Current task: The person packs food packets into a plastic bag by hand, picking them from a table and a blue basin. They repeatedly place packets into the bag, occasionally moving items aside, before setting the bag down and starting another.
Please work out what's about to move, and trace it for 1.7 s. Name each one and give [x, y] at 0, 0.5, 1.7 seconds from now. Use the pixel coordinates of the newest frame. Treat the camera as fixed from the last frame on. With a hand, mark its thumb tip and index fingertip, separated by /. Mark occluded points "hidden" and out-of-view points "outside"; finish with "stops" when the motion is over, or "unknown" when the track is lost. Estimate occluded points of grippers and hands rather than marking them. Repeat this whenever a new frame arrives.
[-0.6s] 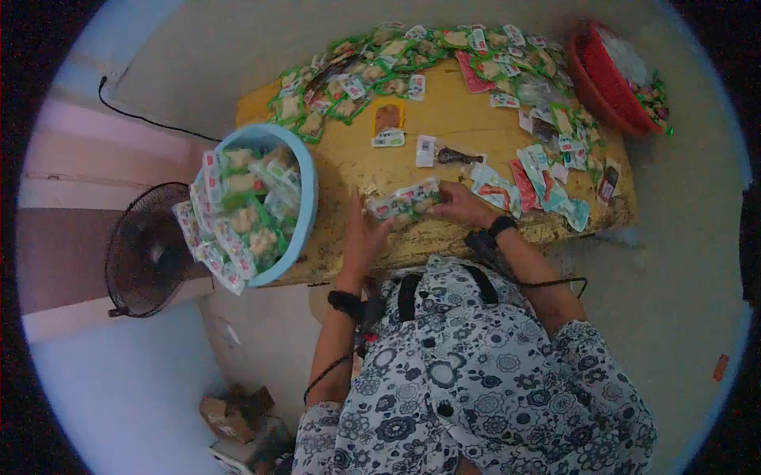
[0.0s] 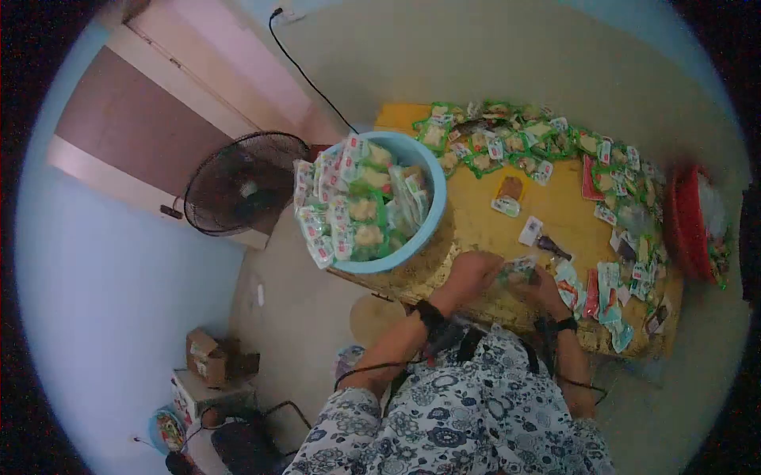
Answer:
stack of green and white food packets: [517, 275] [382, 129] [401, 155]
left hand: [502, 267]/[499, 264] [360, 130]/[359, 149] [387, 148]/[374, 128]
right hand: [519, 287]/[520, 268] [526, 281]/[526, 270] [535, 291]/[533, 282]

